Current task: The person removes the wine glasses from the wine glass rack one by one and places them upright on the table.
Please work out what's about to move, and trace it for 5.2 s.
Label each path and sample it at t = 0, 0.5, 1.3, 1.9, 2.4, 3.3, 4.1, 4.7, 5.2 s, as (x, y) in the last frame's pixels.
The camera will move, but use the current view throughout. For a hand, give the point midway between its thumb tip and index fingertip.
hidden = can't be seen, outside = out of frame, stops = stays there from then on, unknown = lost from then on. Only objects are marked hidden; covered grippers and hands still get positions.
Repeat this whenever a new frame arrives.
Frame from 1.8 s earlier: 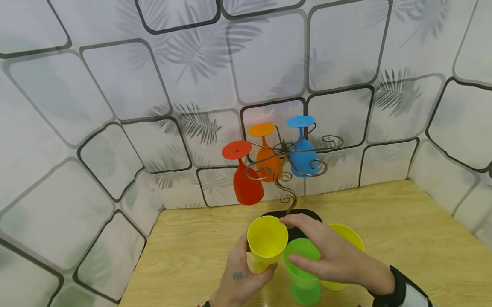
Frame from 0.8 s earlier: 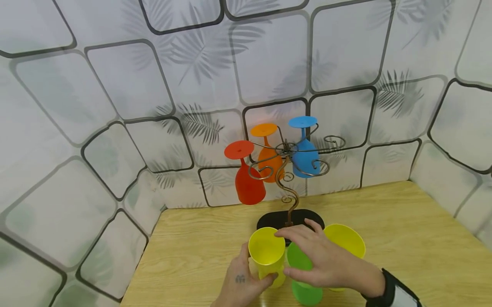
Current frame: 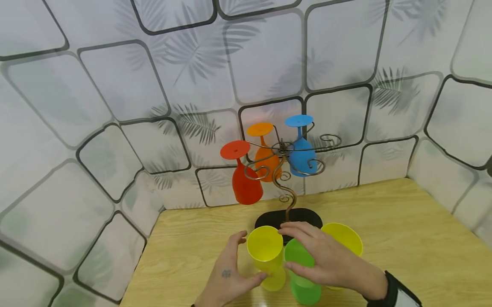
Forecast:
left hand: (256, 248) (230, 216) (244, 184) (246, 182) (245, 180) (249, 177) (251, 179) (254, 181) (248, 189)

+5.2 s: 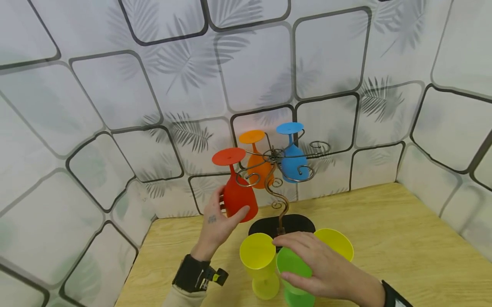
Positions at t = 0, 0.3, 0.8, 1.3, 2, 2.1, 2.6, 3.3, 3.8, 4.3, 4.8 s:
red plastic wine glass: (238, 191) (233, 196) (230, 208) (237, 214) (251, 229) (252, 230) (260, 236) (270, 247) (281, 248) (302, 237) (314, 237)
left hand: (241, 195) (235, 199) (233, 210) (239, 216) (252, 225) (254, 228) (262, 235) (266, 238) (271, 241) (272, 242) (276, 245)
right hand: (276, 258) (275, 258) (275, 255) (274, 254) (270, 243) (270, 245) (269, 249) (268, 262) (282, 259) (302, 247) (316, 243)

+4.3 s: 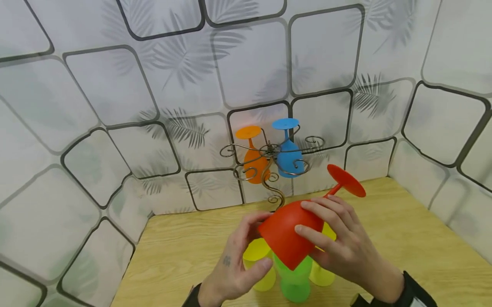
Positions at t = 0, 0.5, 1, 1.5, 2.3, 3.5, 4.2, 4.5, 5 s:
red plastic wine glass: (298, 227) (305, 225) (314, 223) (332, 216) (356, 218) (362, 233) (360, 240) stops
left hand: (269, 233) (273, 236) (287, 230) (281, 226) (245, 218) (241, 219) (238, 216) (238, 214) (236, 211)
right hand: (298, 236) (312, 233) (323, 228) (345, 220) (359, 224) (364, 234) (360, 240) (362, 242) (365, 239)

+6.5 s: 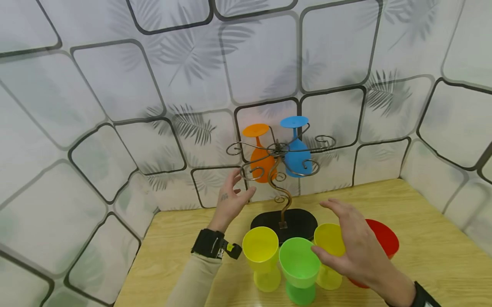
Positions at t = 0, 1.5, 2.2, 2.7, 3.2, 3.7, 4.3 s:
orange plastic wine glass: (262, 159) (261, 158) (261, 156) (263, 152) stops
left hand: (247, 177) (258, 166) (259, 162) (261, 159) stops
right hand: (317, 223) (316, 239) (313, 243) (313, 243) (309, 244) stops

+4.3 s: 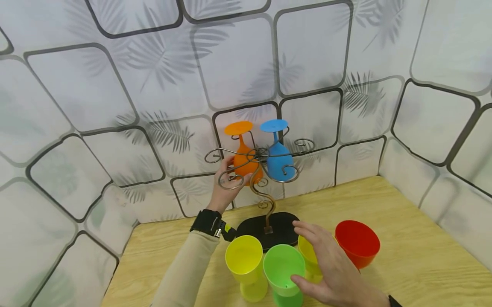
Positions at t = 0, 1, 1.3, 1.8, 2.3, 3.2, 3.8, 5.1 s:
orange plastic wine glass: (246, 158) (221, 161) (215, 164) (206, 174) (200, 183) (209, 207) (227, 217) (245, 253)
left hand: (244, 165) (221, 168) (213, 171) (204, 180) (199, 190) (205, 213) (219, 220) (239, 240)
right hand: (292, 252) (292, 253) (293, 251) (287, 256) (286, 256) (276, 250) (256, 234) (245, 259)

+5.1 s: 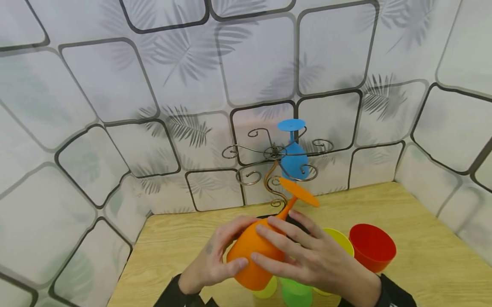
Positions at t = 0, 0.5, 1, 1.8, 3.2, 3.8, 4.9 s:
orange plastic wine glass: (262, 247) (272, 248) (279, 249) (273, 258) (248, 275) (249, 278) (263, 290)
left hand: (256, 235) (246, 231) (252, 245) (258, 253) (239, 261) (243, 268) (258, 282)
right hand: (264, 254) (273, 255) (280, 253) (280, 258) (298, 246) (302, 246) (303, 248)

